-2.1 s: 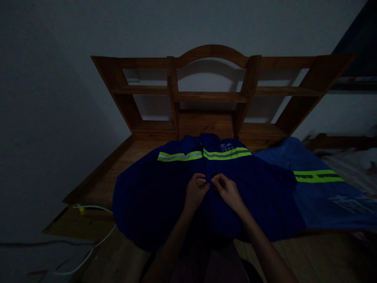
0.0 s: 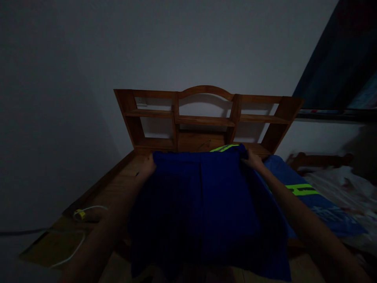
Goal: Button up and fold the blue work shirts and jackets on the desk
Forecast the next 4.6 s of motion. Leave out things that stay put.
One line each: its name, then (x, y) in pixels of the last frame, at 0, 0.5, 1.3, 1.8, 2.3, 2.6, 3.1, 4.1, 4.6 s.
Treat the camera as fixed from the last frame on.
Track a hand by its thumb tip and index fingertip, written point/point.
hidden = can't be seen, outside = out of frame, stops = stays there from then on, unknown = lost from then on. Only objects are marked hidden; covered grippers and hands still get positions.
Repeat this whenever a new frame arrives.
dark blue work jacket with reflective stripes: (200, 193) (200, 195) (207, 197) (208, 196) (207, 195) (208, 195) (207, 195) (207, 195) (204, 194)
left hand: (157, 162)/(152, 158) (198, 195)/(202, 190) (209, 199)/(208, 199) (207, 197)/(207, 197) (207, 198)/(209, 197) (209, 195)/(209, 198) (206, 198)/(205, 200) (211, 201)/(208, 196) (190, 195)/(190, 193)
right hand: (243, 159)/(247, 152) (210, 201)/(206, 201) (217, 196)/(213, 192) (214, 197)/(212, 197) (213, 197)/(212, 196) (212, 199)/(213, 197) (213, 196)/(212, 196) (214, 196)/(214, 199) (223, 192)/(221, 193)

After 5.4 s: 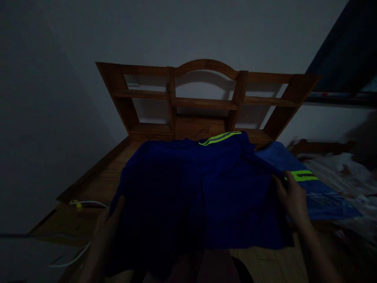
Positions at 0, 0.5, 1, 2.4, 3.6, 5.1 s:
dark blue work jacket with reflective stripes: (199, 193) (198, 174) (198, 175) (202, 181) (201, 175) (202, 176)
left hand: (126, 199)/(126, 201) (145, 167)/(140, 164) (193, 175)/(195, 168) (204, 197)/(204, 195) (206, 179)/(205, 179) (205, 183)/(203, 180)
right hand: (275, 177)/(277, 175) (254, 161)/(257, 158) (207, 177)/(202, 173) (216, 198)/(212, 194) (208, 183)/(208, 181) (211, 183)/(209, 186)

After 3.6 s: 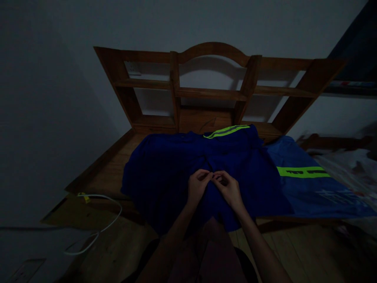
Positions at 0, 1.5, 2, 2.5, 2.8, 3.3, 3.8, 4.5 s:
left hand: (212, 174)/(211, 174) (210, 177)/(209, 175) (214, 178)/(211, 175) (213, 179)/(212, 175) (188, 178)/(183, 168) (184, 156)/(186, 154) (202, 177)/(205, 174) (205, 185)/(207, 181)
right hand: (214, 178)/(214, 175) (217, 178)/(216, 180) (218, 176)/(217, 179) (219, 175)/(217, 178) (231, 174)/(228, 165) (218, 171)/(216, 159) (216, 188)/(209, 186) (222, 181)/(218, 173)

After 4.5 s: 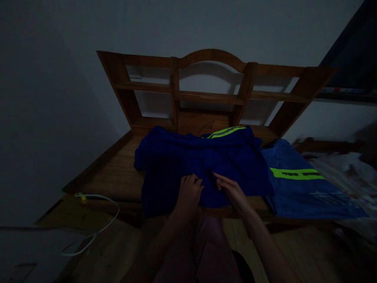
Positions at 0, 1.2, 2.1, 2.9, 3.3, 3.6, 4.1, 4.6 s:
left hand: (203, 187)/(205, 183) (209, 181)/(211, 179) (206, 177)/(207, 176) (206, 177)/(203, 179) (207, 179)/(206, 175) (208, 179)/(207, 175) (210, 180)/(207, 177) (159, 209)/(163, 191)
right hand: (220, 182)/(215, 175) (220, 184)/(214, 178) (213, 179)/(213, 178) (212, 178)/(211, 178) (214, 177)/(212, 180) (214, 177)/(213, 181) (214, 177)/(213, 182) (261, 195)/(261, 175)

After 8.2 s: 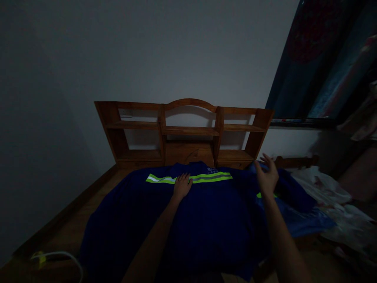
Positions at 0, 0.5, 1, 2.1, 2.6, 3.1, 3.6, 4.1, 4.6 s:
dark blue work jacket with reflective stripes: (194, 216) (193, 216) (193, 216) (189, 221) (189, 219) (186, 217) (189, 214) (192, 202) (196, 204)
left hand: (192, 179)/(191, 174) (192, 179)/(191, 174) (186, 173)/(187, 171) (162, 187)/(163, 184) (159, 178)/(154, 179) (151, 181)/(149, 180) (223, 169)/(220, 166) (234, 164)/(232, 164) (223, 168)/(222, 163)

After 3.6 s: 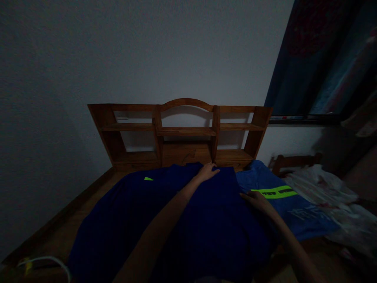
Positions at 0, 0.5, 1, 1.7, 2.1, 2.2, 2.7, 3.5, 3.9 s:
dark blue work jacket with reflective stripes: (183, 219) (186, 205) (189, 208) (179, 225) (179, 225) (179, 227) (179, 226) (183, 224) (185, 224)
left hand: (219, 170)/(217, 167) (232, 164)/(230, 164) (219, 169)/(219, 164) (122, 192)/(115, 187) (81, 237)/(68, 249) (85, 249)/(77, 259) (41, 217)/(35, 217) (167, 189)/(166, 174) (139, 207)/(143, 193)
right hand: (241, 195)/(249, 203) (249, 196)/(250, 205) (245, 190)/(249, 181) (197, 191)/(198, 176) (139, 216)/(141, 197) (141, 210)/(141, 196) (146, 195)/(146, 190) (178, 184)/(184, 178) (195, 194)/(205, 175)

